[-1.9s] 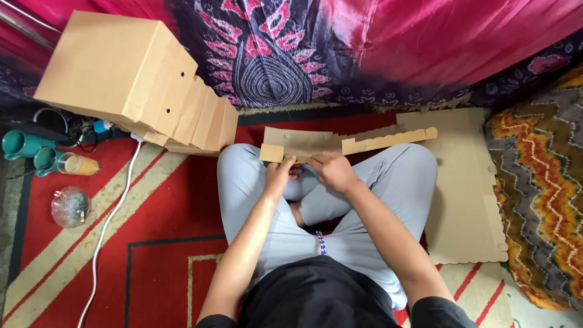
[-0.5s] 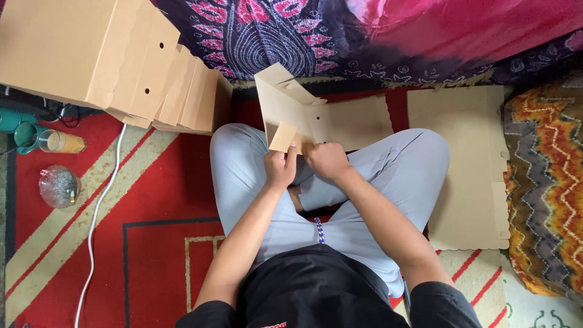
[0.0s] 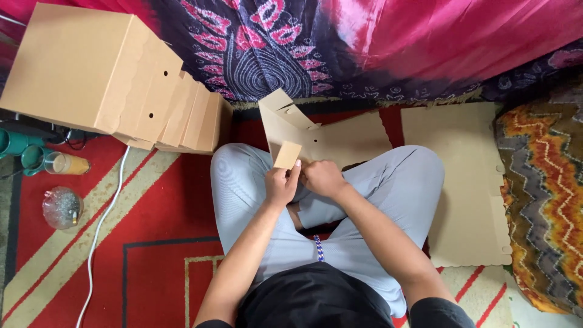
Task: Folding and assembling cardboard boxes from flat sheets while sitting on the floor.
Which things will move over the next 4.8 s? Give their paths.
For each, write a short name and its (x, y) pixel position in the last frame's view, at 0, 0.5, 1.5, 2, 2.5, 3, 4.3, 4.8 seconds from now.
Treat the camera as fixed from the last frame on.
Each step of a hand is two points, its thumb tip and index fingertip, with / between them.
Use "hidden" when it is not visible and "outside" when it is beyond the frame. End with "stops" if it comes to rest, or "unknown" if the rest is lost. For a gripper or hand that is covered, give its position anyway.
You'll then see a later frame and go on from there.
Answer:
brown die-cut cardboard box blank: (312, 146) (315, 146) (314, 146) (314, 145) (315, 142) (309, 132) (301, 129) (297, 138)
left hand: (297, 162)/(292, 179) (299, 166)/(288, 175) (267, 158)/(278, 175) (291, 164)/(291, 180) (293, 163)/(292, 180) (278, 157)/(284, 165) (284, 151)/(287, 164) (303, 160)/(305, 169)
right hand: (303, 175)/(314, 179) (305, 182)/(313, 182) (308, 176)/(316, 180) (301, 173)/(307, 177) (302, 174)/(307, 174) (316, 166)/(322, 174) (317, 156)/(320, 159) (309, 163)/(314, 166)

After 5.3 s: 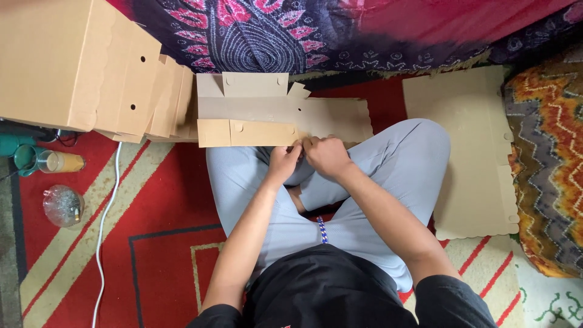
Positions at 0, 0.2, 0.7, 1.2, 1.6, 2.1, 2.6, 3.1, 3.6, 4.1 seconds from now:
left hand: (301, 143)/(303, 152) (299, 142)/(301, 152) (292, 138)/(294, 148) (292, 138)/(294, 148) (288, 136)/(290, 147) (290, 136)/(291, 148) (305, 139)/(304, 147) (303, 139)/(301, 142) (298, 138)/(297, 144) (298, 137)/(296, 144)
right hand: (310, 150)/(310, 149) (311, 146)/(314, 149) (324, 141)/(326, 144) (342, 132)/(345, 131) (357, 103)/(362, 116) (317, 128)/(319, 138) (305, 137)/(303, 137) (311, 135)/(309, 142) (338, 108)/(342, 111) (327, 126)/(330, 132)

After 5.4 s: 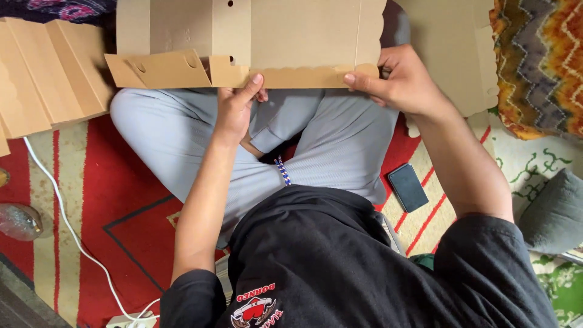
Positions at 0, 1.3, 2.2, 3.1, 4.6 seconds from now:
brown die-cut cardboard box blank: (241, 38) (240, 74) (229, 84) (220, 97) (221, 124)
left hand: (259, 78)/(259, 81) (260, 155)/(262, 150) (246, 166)/(251, 164) (240, 187)/(242, 193) (228, 224)/(229, 232)
right hand: (346, 80)/(360, 90) (338, 115)/(325, 118) (241, 157)/(247, 161) (246, 116)/(256, 129) (253, 114)/(259, 114)

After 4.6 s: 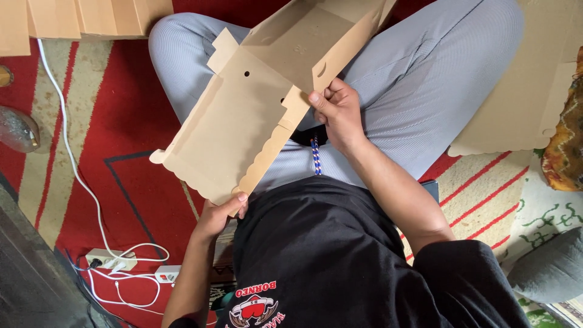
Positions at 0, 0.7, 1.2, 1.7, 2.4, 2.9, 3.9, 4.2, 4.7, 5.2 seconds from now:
brown die-cut cardboard box blank: (269, 91) (272, 103) (271, 91) (274, 109) (254, 114) (260, 112) (277, 86) (275, 52) (273, 44) (284, 57)
left hand: (245, 198)/(245, 206) (240, 210)/(238, 217) (214, 182)/(203, 168) (203, 174)/(188, 162) (200, 177)/(189, 167) (199, 174)/(192, 167) (198, 143)/(194, 137) (189, 137)/(179, 118) (190, 123)/(179, 95) (198, 122)/(193, 101)
right hand: (309, 91)/(314, 92) (366, 39)/(369, 71) (366, 72)/(365, 60) (362, 85)/(444, 87) (341, 106)/(322, 88) (375, 68)/(435, 50) (421, 53)/(427, 37) (429, 50)/(440, 27) (320, 106)/(345, 71) (323, 103)/(316, 119)

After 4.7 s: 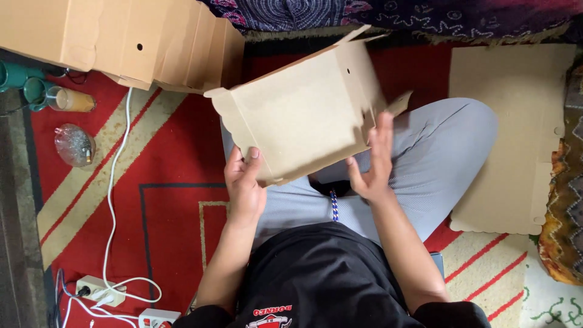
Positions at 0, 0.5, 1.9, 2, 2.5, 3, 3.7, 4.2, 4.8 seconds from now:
brown die-cut cardboard box blank: (323, 105) (325, 117) (302, 123) (301, 123) (303, 119) (310, 117) (317, 115) (315, 119) (312, 121)
left hand: (254, 146)/(249, 128) (253, 151)/(251, 137) (249, 172)/(227, 155) (248, 172)/(225, 154) (249, 173)/(224, 150) (258, 173)/(235, 143) (259, 148)/(234, 118) (241, 139)/(227, 131) (237, 134)/(226, 130)
right hand: (348, 152)/(372, 127) (348, 153)/(342, 163) (324, 168)/(301, 168) (308, 167)/(290, 167) (260, 202)/(230, 147) (267, 202)/(233, 142) (273, 199)/(259, 176) (263, 198)/(269, 194) (269, 197)/(258, 170)

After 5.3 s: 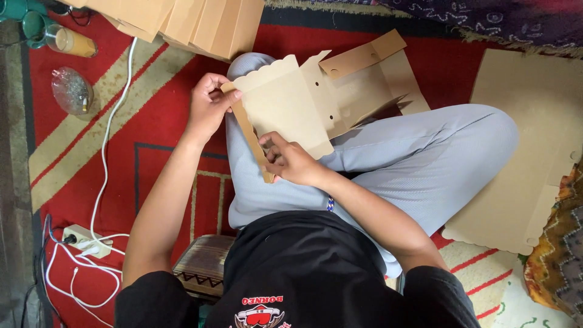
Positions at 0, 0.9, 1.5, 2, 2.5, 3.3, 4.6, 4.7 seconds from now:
brown die-cut cardboard box blank: (323, 100) (323, 101) (321, 102) (321, 100) (321, 106) (324, 89) (313, 85) (314, 84)
left hand: (242, 92)/(230, 83) (240, 87)/(224, 69) (239, 86)/(223, 68) (251, 108)/(231, 81) (289, 176)/(266, 147) (254, 105)/(240, 75) (237, 80)/(235, 87) (237, 80)/(235, 86)
right hand: (265, 171)/(259, 145) (267, 168)/(255, 139) (272, 181)/(248, 140) (274, 163)/(257, 145) (264, 146)/(255, 137) (260, 120)/(250, 94) (242, 147)/(246, 107) (247, 155)/(251, 115)

